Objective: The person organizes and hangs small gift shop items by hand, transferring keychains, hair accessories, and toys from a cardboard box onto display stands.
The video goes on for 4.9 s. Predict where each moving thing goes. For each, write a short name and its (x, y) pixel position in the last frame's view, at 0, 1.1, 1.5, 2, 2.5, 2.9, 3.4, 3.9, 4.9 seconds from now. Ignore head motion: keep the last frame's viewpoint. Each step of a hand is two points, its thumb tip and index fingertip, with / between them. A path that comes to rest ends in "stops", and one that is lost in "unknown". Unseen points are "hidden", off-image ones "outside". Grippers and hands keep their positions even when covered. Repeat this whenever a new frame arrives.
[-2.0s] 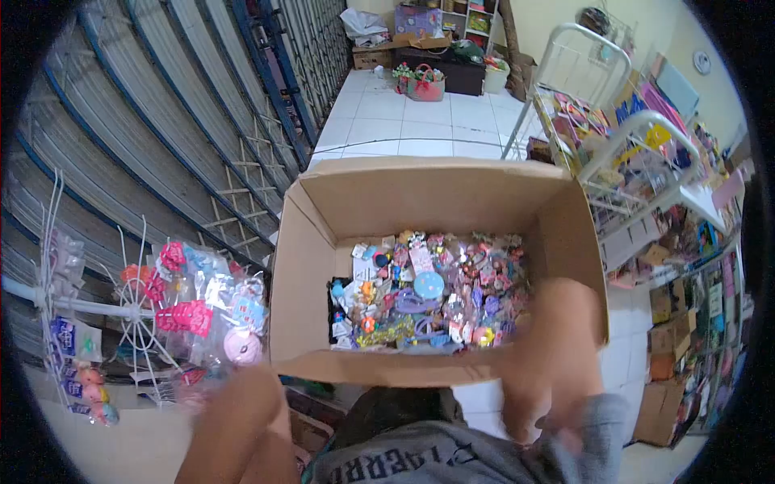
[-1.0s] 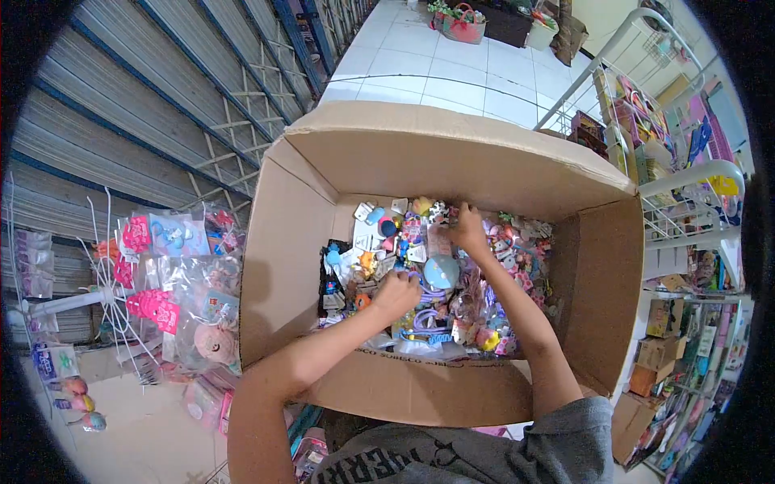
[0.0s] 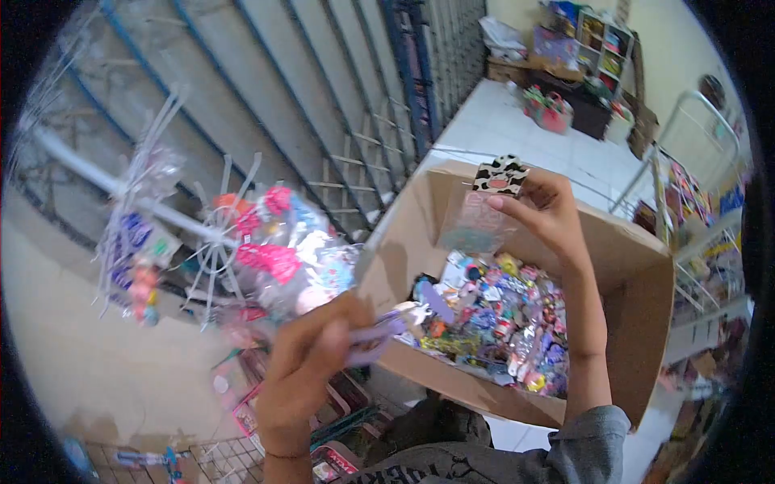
purple loop straps with charms: (390, 327) hidden hidden hidden hidden hidden hidden outside (136, 456)

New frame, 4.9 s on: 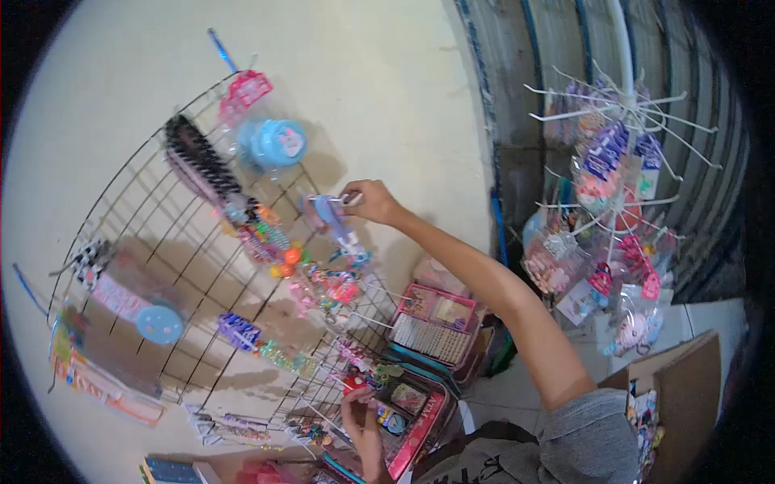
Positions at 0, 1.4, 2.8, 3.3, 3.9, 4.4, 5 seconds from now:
blue bunny doll keychain: hidden hidden hidden hidden (514, 308) (385, 443) (332, 458)
pink charm keychain with white tag: hidden hidden (675, 420) (695, 357) (433, 351) (345, 436) outside
left hand: (375, 403)/(363, 391) (636, 425)/(638, 419) (681, 414)/(676, 413) (695, 335)/(696, 350) (495, 380)/(459, 370) (391, 448)/(369, 446) outside
right hand: (345, 211)/(347, 198) (640, 435)/(644, 434) unknown

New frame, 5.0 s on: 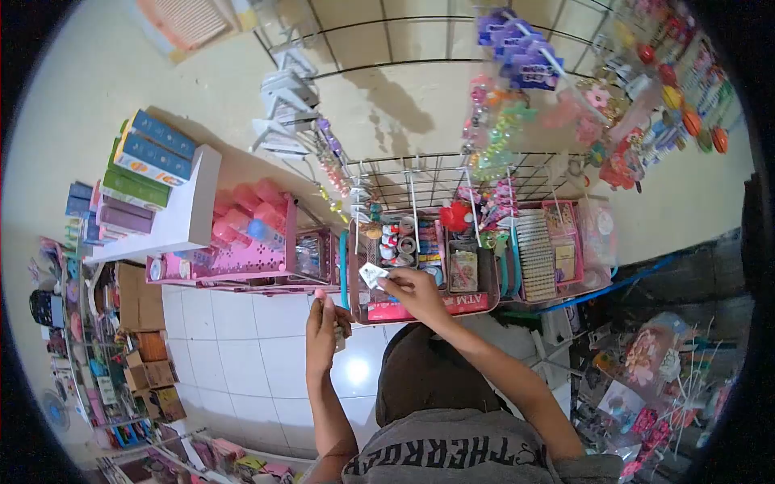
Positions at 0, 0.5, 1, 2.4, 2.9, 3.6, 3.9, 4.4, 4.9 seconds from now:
blue bunny doll keychain: (378, 277) (365, 257) (374, 225) hidden hidden hidden hidden hidden hidden
pink charm keychain with white tag: (323, 301) (326, 305) (338, 279) (357, 240) hidden hidden hidden hidden hidden
left hand: (329, 298)/(342, 306) (298, 295)/(317, 297) (303, 282)/(319, 280) (360, 247)/(367, 236) (529, 345)/(532, 345) outside outside outside outside
right hand: (384, 282)/(387, 282) (364, 262)/(369, 258) (369, 256)/(381, 243) (365, 235)/(362, 226) (548, 372)/(547, 359) outside outside outside outside

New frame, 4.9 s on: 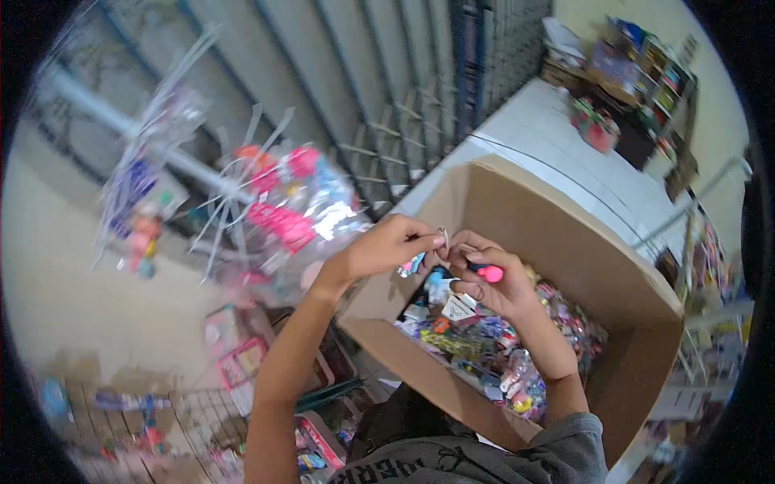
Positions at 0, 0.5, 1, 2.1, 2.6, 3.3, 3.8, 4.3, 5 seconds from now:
dark blue keychain with pink ball: (483, 271) outside outside outside outside outside outside outside hidden
light blue charm keychain with white tag: (413, 263) outside outside outside outside outside outside outside hidden
left hand: (437, 248)/(437, 255) outside/(235, 473) outside outside outside outside outside outside outside
right hand: (473, 253)/(458, 247) outside/(168, 479) outside outside outside outside outside outside outside

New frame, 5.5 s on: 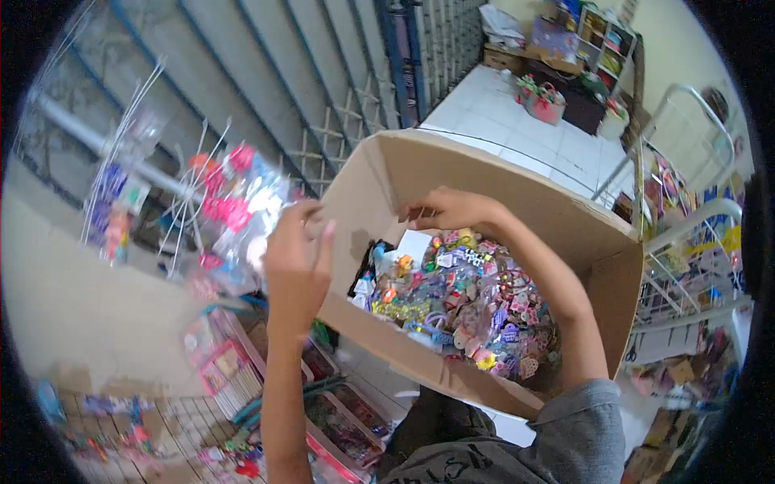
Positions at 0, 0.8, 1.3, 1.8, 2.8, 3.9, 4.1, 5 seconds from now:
orange and yellow figure keychain: (403, 264) (403, 264) (404, 262) (315, 283) outside outside outside hidden
yellow hair ties on pink spotted card: hidden (451, 231) (461, 212) (397, 232) outside outside outside outside
left hand: (324, 239)/(314, 221) (403, 274)/(392, 270) (394, 261)/(386, 259) (301, 266)/(312, 279) outside outside outside outside
right hand: (414, 229)/(405, 219) (459, 240)/(458, 232) (478, 201)/(473, 204) (427, 205)/(414, 212) outside outside outside outside

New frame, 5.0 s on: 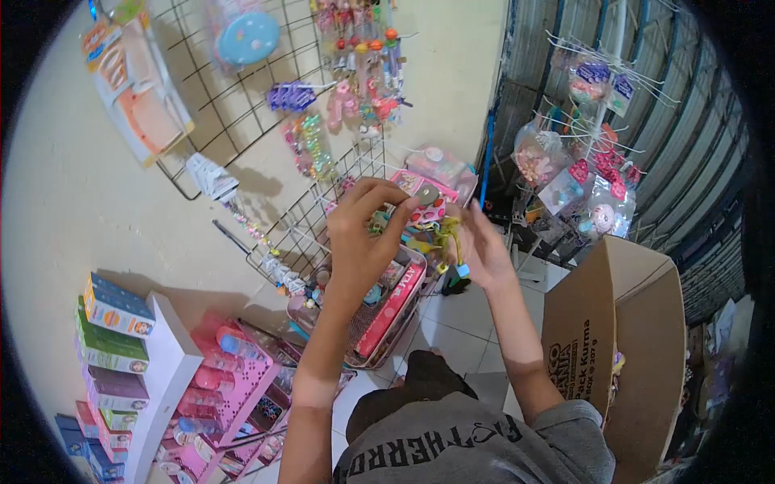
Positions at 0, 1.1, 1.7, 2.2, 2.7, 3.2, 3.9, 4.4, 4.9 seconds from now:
yellow hair ties on pink spotted card: (434, 224) (459, 117) (437, 122) (420, 173) (389, 213) (389, 206) (377, 204) (396, 205) (386, 205)
left hand: (407, 200)/(401, 198) (390, 147)/(395, 152) (360, 161)/(367, 165) (312, 219)/(320, 219) (342, 236)/(347, 237) (360, 244)/(366, 246) (378, 252)/(384, 254) (392, 266)/(397, 268) (386, 266)/(390, 267)
right hand: (473, 203)/(435, 204) (465, 113)/(460, 118) (443, 113)/(439, 119) (422, 159)/(417, 164) (392, 206)/(390, 207) (394, 213)/(393, 199) (379, 212)/(379, 201) (398, 213)/(402, 194) (393, 214)/(392, 199)

